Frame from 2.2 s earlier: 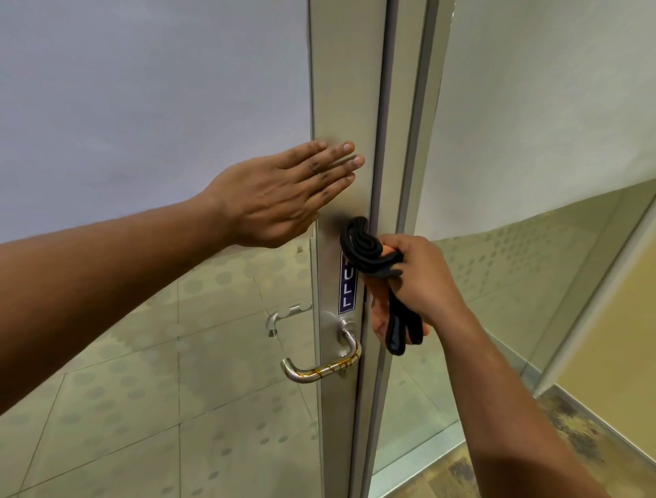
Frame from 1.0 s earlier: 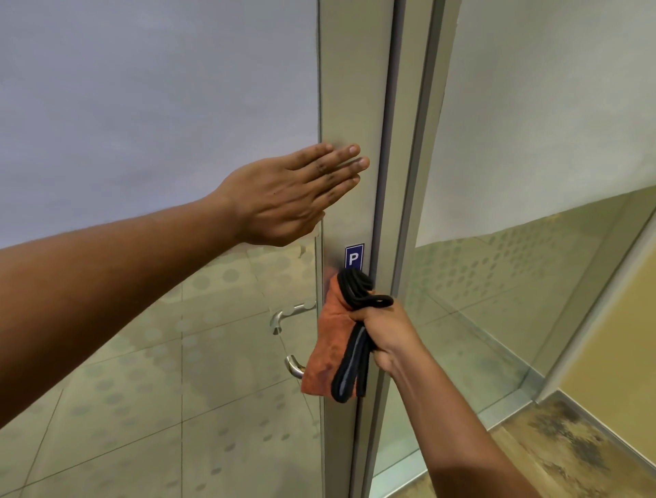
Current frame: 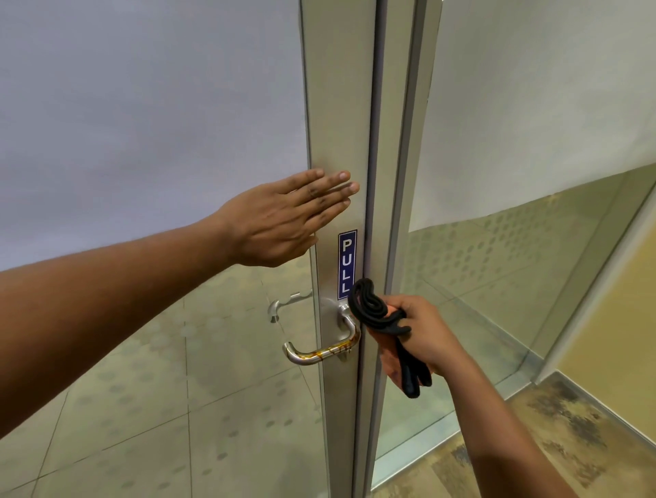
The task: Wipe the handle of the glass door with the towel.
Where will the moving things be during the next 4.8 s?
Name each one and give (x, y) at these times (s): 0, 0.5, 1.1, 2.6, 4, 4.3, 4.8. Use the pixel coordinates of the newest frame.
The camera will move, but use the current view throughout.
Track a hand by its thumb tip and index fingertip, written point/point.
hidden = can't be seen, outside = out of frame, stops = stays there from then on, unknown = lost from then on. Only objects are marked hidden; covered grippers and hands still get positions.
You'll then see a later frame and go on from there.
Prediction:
orange towel with black trim: (391, 337) (369, 341) (357, 355) (352, 366) (369, 383) (395, 364) (383, 339)
left hand: (321, 233)/(350, 190) (317, 256)/(344, 215) stops
right hand: (383, 323)/(367, 320) (357, 318)/(339, 311) (351, 329)/(335, 326) (365, 352)/(340, 320) (365, 364)/(357, 350) (390, 356)/(372, 342) (367, 326)/(364, 331)

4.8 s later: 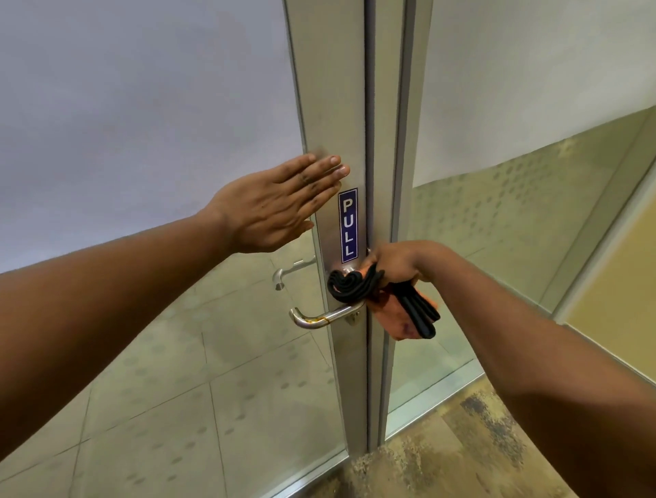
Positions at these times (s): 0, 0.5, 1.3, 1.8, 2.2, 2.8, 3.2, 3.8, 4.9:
orange towel with black trim: (390, 300) (371, 325) (310, 357) (315, 376) (343, 345) (323, 341) (340, 334) (390, 340) (283, 377)
right hand: (373, 287)/(370, 293) (372, 303)/(357, 307) (321, 336)/(302, 334) (317, 363)/(306, 341) (348, 351)/(353, 326) (326, 343)/(321, 322) (347, 337)/(340, 318) (396, 334)/(382, 315) (284, 380)/(267, 368)

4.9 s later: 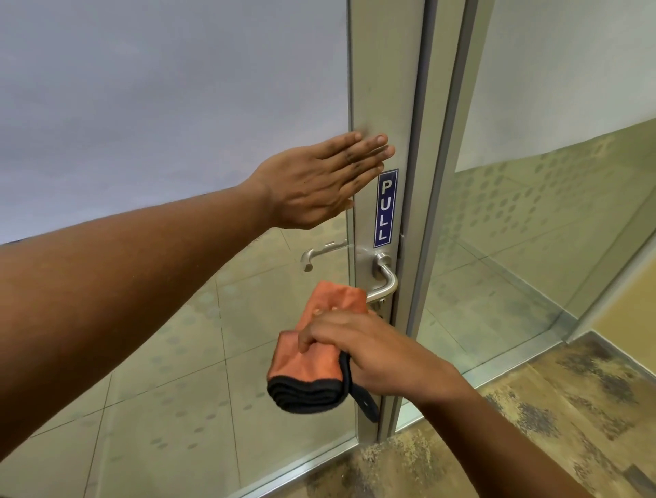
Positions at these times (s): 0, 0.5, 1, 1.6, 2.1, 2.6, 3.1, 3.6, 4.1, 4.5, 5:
orange towel with black trim: (316, 354) (347, 299) (316, 354) (334, 351) (296, 339) (278, 328) (376, 372) (361, 361) (428, 375) (390, 312) (450, 287)
right hand: (316, 357)/(300, 344) (351, 303)/(343, 280) (313, 360)/(307, 330) (406, 344)/(347, 321) (347, 309)/(305, 305) (314, 287)/(294, 298) (338, 328)/(356, 299) (331, 313)/(307, 286) (374, 314)/(362, 311) (345, 291)/(324, 281) (389, 272)/(367, 267)

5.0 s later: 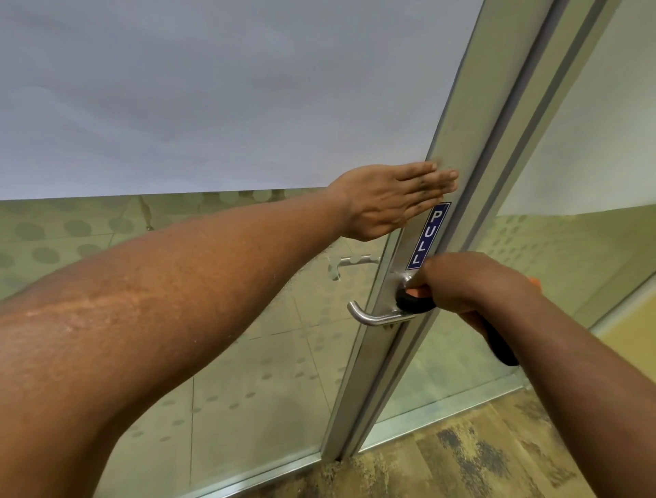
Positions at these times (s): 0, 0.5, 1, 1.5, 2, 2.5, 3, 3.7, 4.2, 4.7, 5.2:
orange towel with black trim: (484, 321) (472, 328) (471, 322) (453, 369) (398, 355) (378, 366) (363, 387) (398, 392) (459, 403) (646, 481) outside
left hand: (411, 219)/(450, 193) (412, 221)/(450, 194) (411, 218)/(451, 194) (409, 216)/(451, 190) (410, 217)/(449, 190) (409, 217)/(449, 191) (409, 218)/(448, 191) (429, 233)/(469, 197) (455, 300)/(452, 246) (522, 398)/(520, 403) outside
right hand: (426, 296)/(401, 287) (429, 300)/(409, 286) (442, 295)/(418, 285) (438, 338)/(417, 315) (419, 330)/(414, 309) (397, 336)/(389, 317) (369, 352)/(359, 330) (404, 386)/(409, 320) (526, 357)/(478, 351) outside outside

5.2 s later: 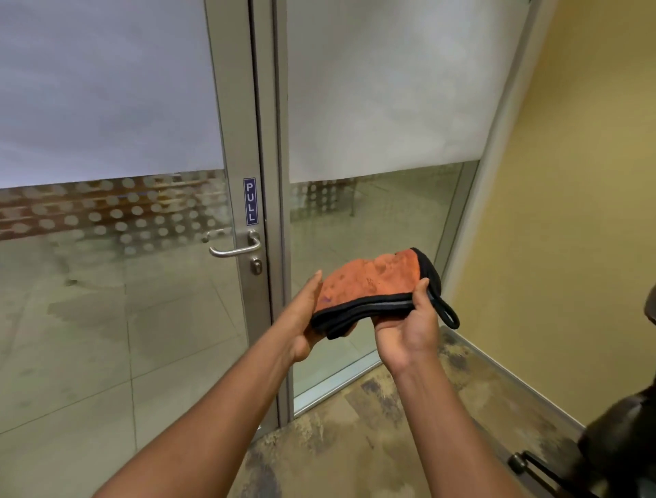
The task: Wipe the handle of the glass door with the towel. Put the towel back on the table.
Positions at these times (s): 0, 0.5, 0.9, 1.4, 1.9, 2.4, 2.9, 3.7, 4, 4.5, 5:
orange towel with black trim: (373, 290) (467, 403) outside outside outside outside outside outside outside outside outside
left hand: (324, 269)/(349, 291) (410, 367)/(417, 380) (568, 493)/(566, 491) outside outside outside outside outside outside outside outside
right hand: (419, 275)/(388, 269) (550, 411)/(501, 379) outside unknown

